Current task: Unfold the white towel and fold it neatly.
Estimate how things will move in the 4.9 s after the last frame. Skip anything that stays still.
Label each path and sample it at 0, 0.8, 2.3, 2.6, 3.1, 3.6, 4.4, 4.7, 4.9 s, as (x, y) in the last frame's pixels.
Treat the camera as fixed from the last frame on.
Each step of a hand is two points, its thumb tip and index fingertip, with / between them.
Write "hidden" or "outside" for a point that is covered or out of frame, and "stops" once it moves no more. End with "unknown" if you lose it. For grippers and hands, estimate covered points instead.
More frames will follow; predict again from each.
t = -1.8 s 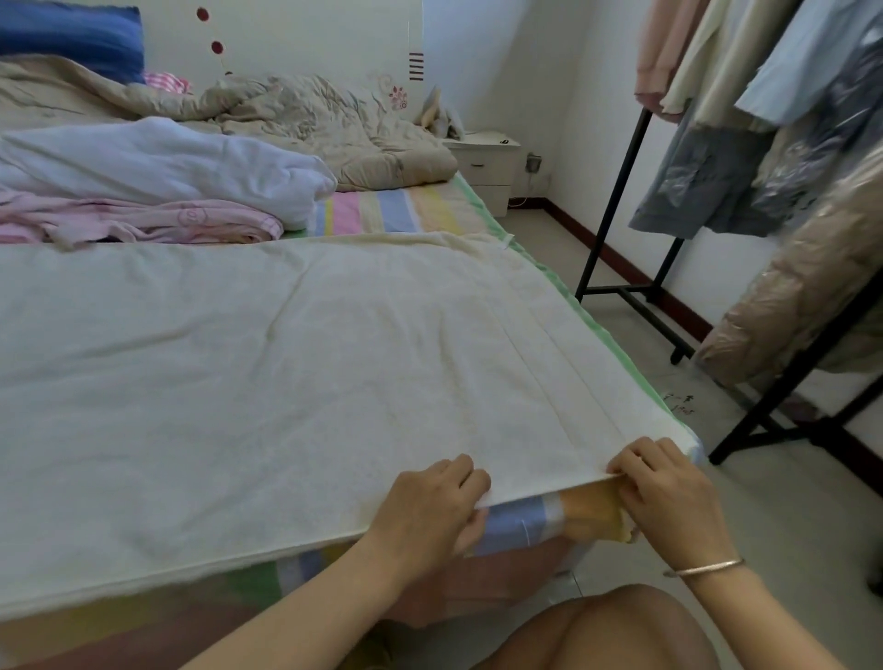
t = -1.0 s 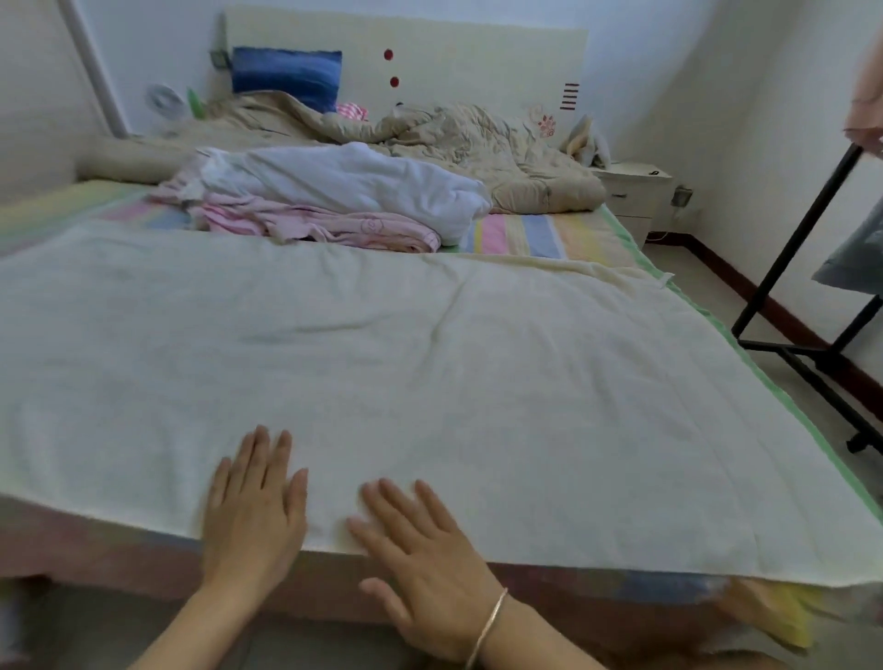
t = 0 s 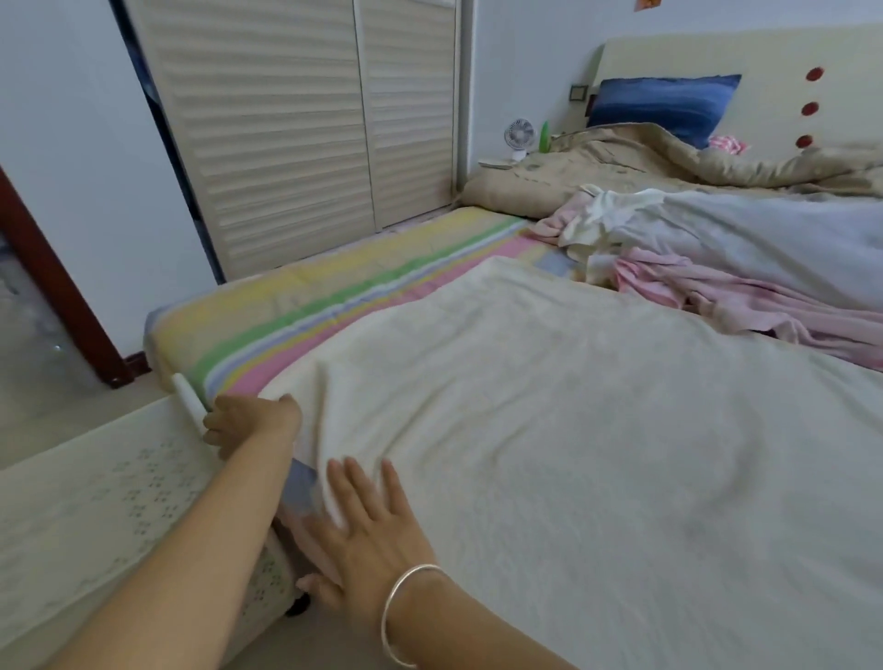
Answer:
white towel: (648, 470) outside hidden hidden hidden hidden outside hidden hidden
left hand: (287, 399)/(224, 408) outside unknown
right hand: (310, 565)/(304, 498) outside/(873, 492) unknown

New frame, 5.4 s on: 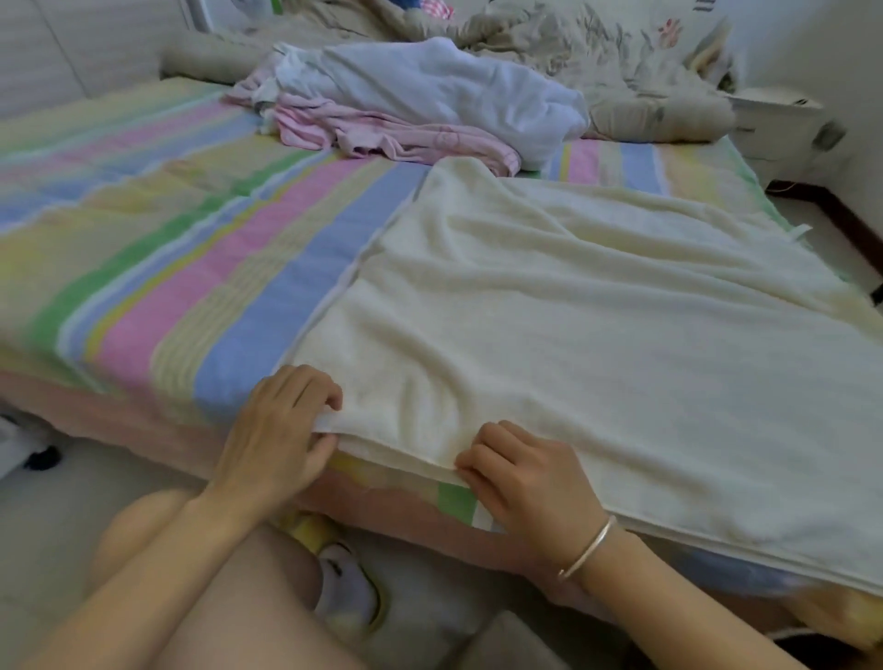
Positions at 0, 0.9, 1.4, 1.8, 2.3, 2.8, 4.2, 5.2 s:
white towel: (593, 352) (634, 347) (634, 347) (648, 355) (648, 356) (601, 335) (621, 279) (664, 274)
left hand: (320, 428)/(330, 408) (543, 401)/(554, 361) (601, 415)/(601, 384) (815, 569)/(827, 575) (842, 583)/(819, 581) (733, 418)/(733, 374) (651, 237)/(619, 220) (730, 182)/(719, 188)
right hand: (462, 456)/(467, 466) (683, 486)/(701, 423) outside outside outside (782, 443)/(795, 399) (711, 231)/(706, 238) (748, 218)/(759, 224)

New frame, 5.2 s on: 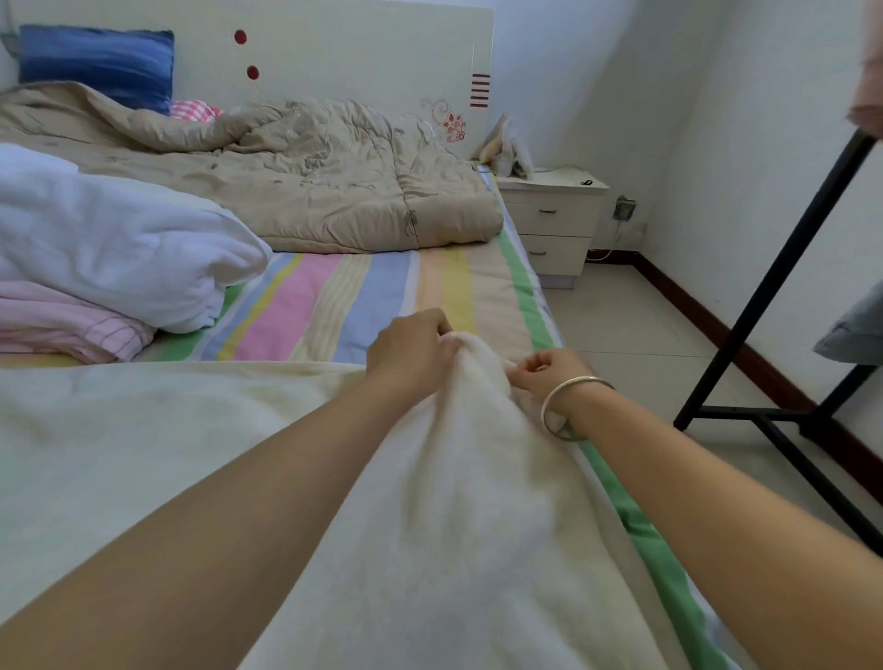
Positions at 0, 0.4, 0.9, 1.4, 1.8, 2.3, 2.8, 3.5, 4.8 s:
white towel: (373, 525) (347, 523) (360, 512) (360, 535) (310, 576) (275, 630) (288, 640) outside outside
left hand: (456, 334)/(447, 341) (431, 396)/(395, 393) (429, 346)/(415, 347) (449, 393)/(467, 371) (617, 526)/(598, 531) (655, 611)/(624, 624) (680, 650)/(663, 664) unknown
right hand: (505, 377)/(519, 388) (503, 366)/(519, 383) (539, 348)/(547, 358) (541, 367)/(553, 373) (561, 431)/(581, 452) (566, 417)/(577, 423) (578, 437)/(594, 438) outside outside

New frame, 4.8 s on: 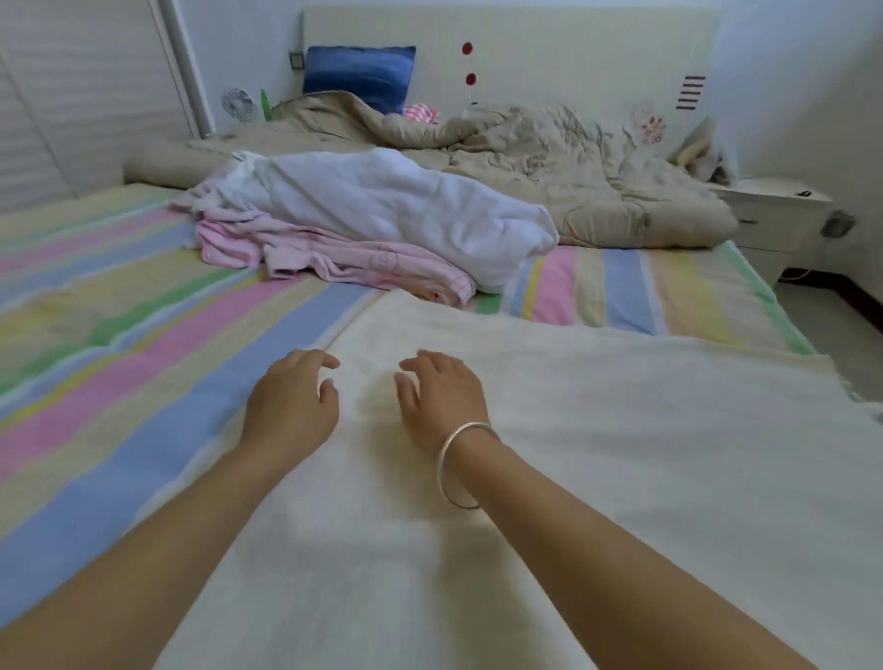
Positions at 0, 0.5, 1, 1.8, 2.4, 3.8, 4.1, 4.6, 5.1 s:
white towel: (524, 497) (480, 442) (449, 433) (490, 439) (549, 436) (527, 544) (512, 656) outside hidden
left hand: (324, 381)/(332, 363) (357, 347)/(347, 355) (352, 332)/(337, 345) (380, 315)/(371, 279) (481, 310)/(484, 305) (378, 369)/(377, 365) (268, 509)/(245, 513) outside unknown
right hand: (399, 372)/(403, 363) (407, 306)/(426, 301) (383, 272)/(395, 276) (495, 325)/(497, 315) (632, 338)/(638, 345) (798, 467)/(798, 467) outside outside unknown

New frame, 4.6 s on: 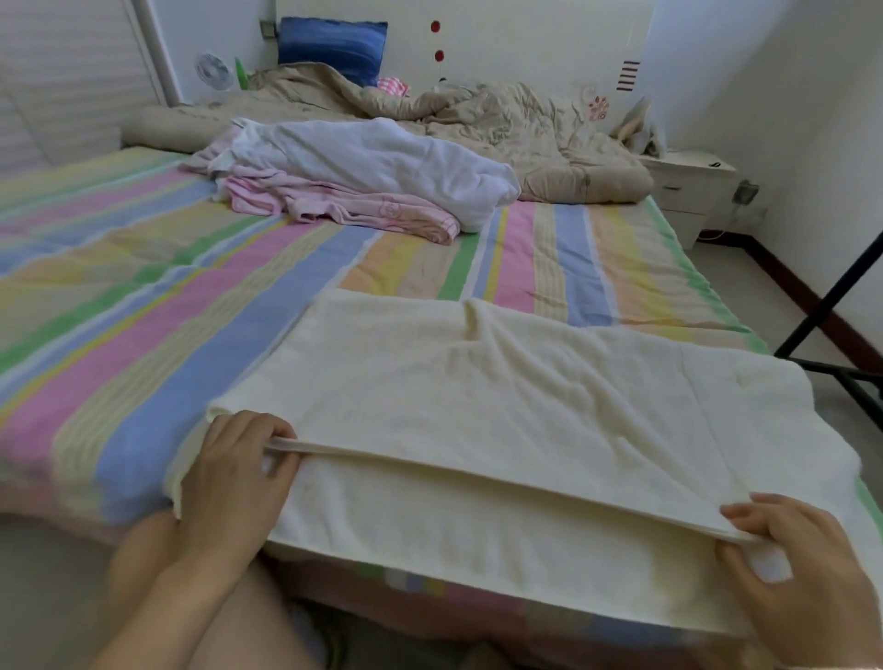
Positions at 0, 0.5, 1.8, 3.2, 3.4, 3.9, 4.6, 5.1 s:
white towel: (524, 435) hidden (504, 445) (475, 444) (478, 445) (475, 440) (491, 440) (515, 444)

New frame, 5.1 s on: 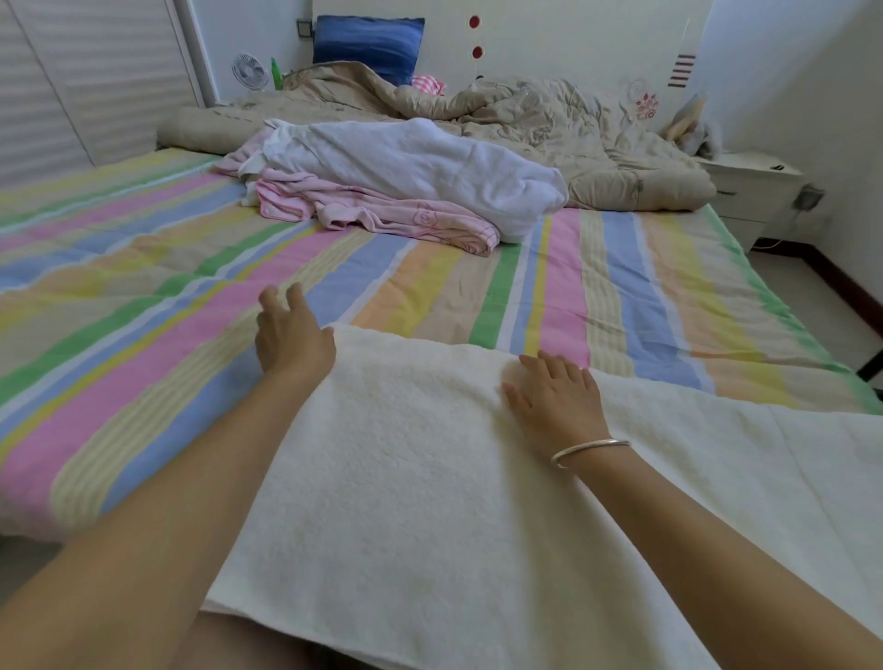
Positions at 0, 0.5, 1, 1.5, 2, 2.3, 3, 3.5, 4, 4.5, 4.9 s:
white towel: (552, 497) (552, 497) (606, 517) (629, 606) (629, 606) (655, 591) (659, 571) (682, 588) (481, 514) (467, 505) (436, 499)
left hand: (328, 328)/(297, 294) (441, 536)/(429, 454) (288, 472)/(228, 459) (292, 466)/(288, 409) outside outside (870, 581)/(833, 507) outside/(839, 535) (540, 377)/(563, 435) (543, 435)/(541, 417) (512, 455)/(496, 432)
right hand: (510, 379)/(525, 352) (559, 615)/(570, 555) outside/(488, 583) outside/(454, 582) outside outside outside outside (544, 537)/(548, 508) (636, 440)/(617, 422) (577, 460)/(588, 407)

